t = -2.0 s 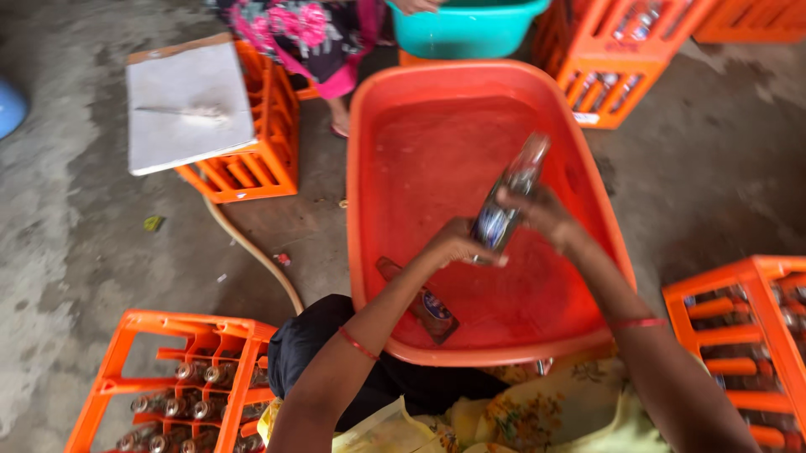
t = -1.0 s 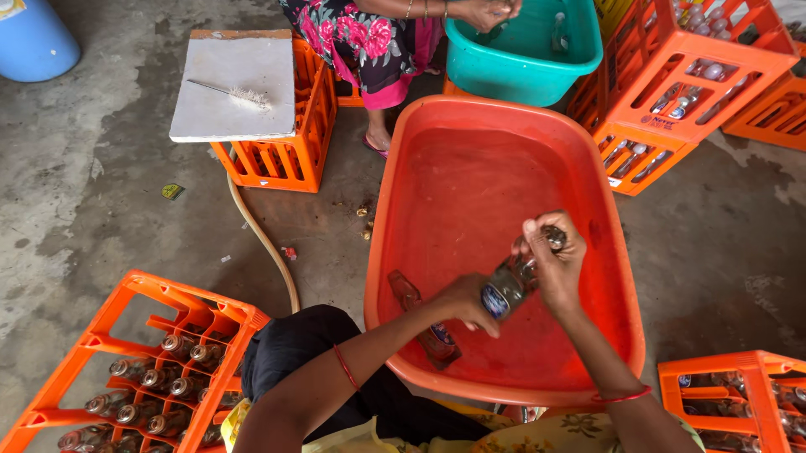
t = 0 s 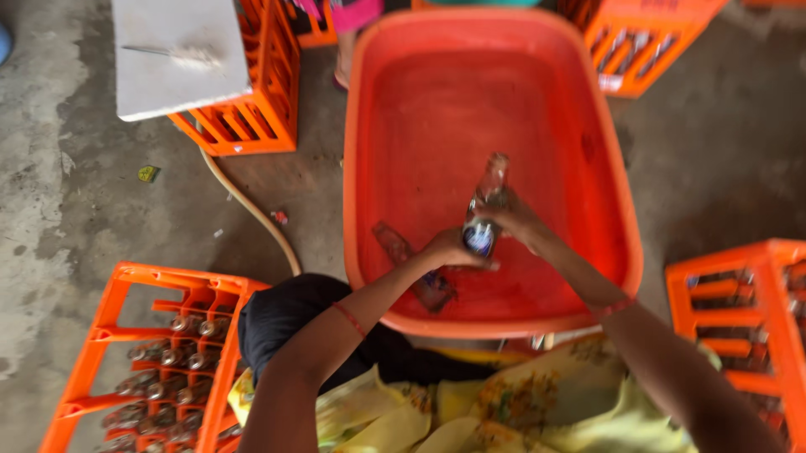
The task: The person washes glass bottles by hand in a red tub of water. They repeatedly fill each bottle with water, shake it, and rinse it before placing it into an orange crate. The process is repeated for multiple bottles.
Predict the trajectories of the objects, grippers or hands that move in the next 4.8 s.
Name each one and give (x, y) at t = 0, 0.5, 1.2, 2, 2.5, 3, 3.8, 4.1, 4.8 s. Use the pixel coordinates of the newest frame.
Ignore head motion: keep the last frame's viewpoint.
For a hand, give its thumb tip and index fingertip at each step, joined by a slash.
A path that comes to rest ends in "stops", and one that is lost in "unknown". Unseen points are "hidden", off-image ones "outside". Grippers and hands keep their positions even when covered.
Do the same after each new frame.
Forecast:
clear glass bottle with blue label: (486, 209) (489, 258) (482, 232) (486, 268) (503, 253) (502, 219) (502, 264) (544, 168) (547, 137)
left hand: (494, 271)/(486, 244) (473, 266)/(454, 252) (458, 183)/(471, 135) (449, 194)/(465, 176) (472, 241)/(485, 214) (490, 170)/(509, 133) (448, 215)/(454, 205) (445, 247)/(444, 234) (507, 121)/(498, 132)
right hand: (478, 213)/(489, 193) (469, 236)/(483, 226) (459, 235)/(468, 196) (468, 271)/(466, 234) (480, 243)/(482, 223) (476, 226)/(485, 183) (480, 261)/(474, 226) (520, 175)/(540, 153) (630, 98)/(586, 102)

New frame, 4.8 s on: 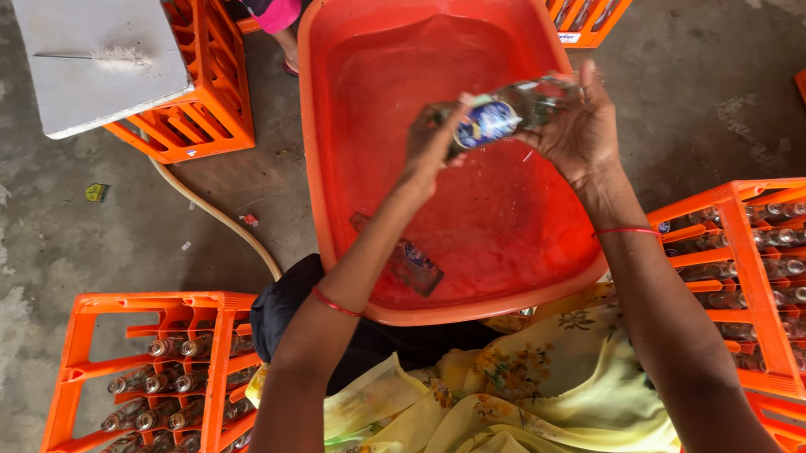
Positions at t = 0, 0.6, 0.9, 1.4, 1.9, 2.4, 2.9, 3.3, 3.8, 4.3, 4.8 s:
clear glass bottle with blue label: (506, 113) (430, 118) (426, 119) (424, 114) (414, 126) (412, 114) (414, 114) (413, 114) (442, 140) (459, 122) (477, 121)
left hand: (463, 102)/(457, 114) (374, 78)/(375, 83) (377, 81)/(377, 83) (375, 77)/(375, 78) (383, 83)/(378, 80) (381, 72)/(374, 72) (384, 73)/(377, 72) (383, 78)/(376, 77) (379, 120)/(384, 127) (394, 111)/(399, 122) (406, 118)/(412, 114)
right hand: (582, 63)/(540, 72) (521, 112)/(509, 111) (511, 123)/(498, 127) (500, 132)/(487, 137) (477, 147)/(469, 151) (476, 145)/(469, 139) (482, 142)/(475, 147) (478, 160)/(471, 163) (509, 111)/(499, 97) (532, 93)/(522, 82) (553, 86)/(542, 88)

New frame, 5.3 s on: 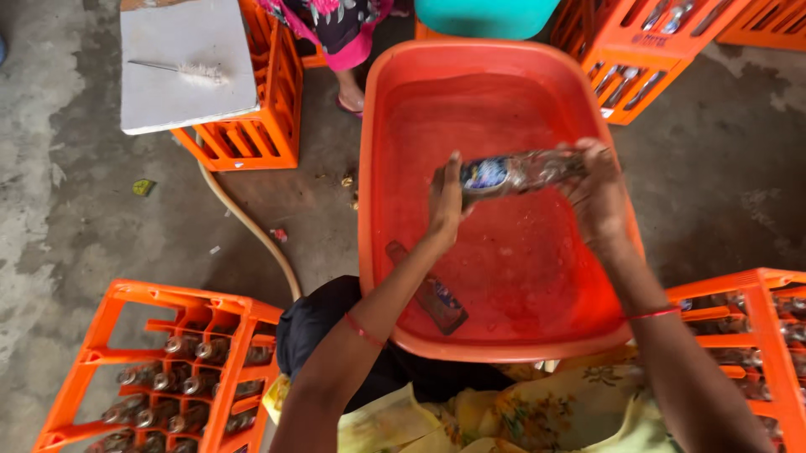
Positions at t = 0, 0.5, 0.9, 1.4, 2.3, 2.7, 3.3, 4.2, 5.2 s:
clear glass bottle with blue label: (519, 172) (542, 157) (514, 155) (548, 168) (655, 156) (641, 152) (635, 179) (640, 167) (637, 167)
left hand: (452, 158)/(456, 167) (500, 165)/(480, 130) (487, 139)/(469, 151) (485, 150)/(513, 175) (469, 261)/(465, 229) (472, 258)/(466, 225) (458, 264)/(453, 233) (460, 256)/(451, 230) (457, 256)/(447, 227)
right hand: (607, 142)/(593, 140) (622, 138)/(609, 134) (597, 144)/(576, 147) (548, 168)/(548, 153) (684, 135)/(647, 138) (668, 127)/(642, 132) (659, 152)/(639, 155) (657, 145)/(647, 150) (655, 143)/(643, 148)

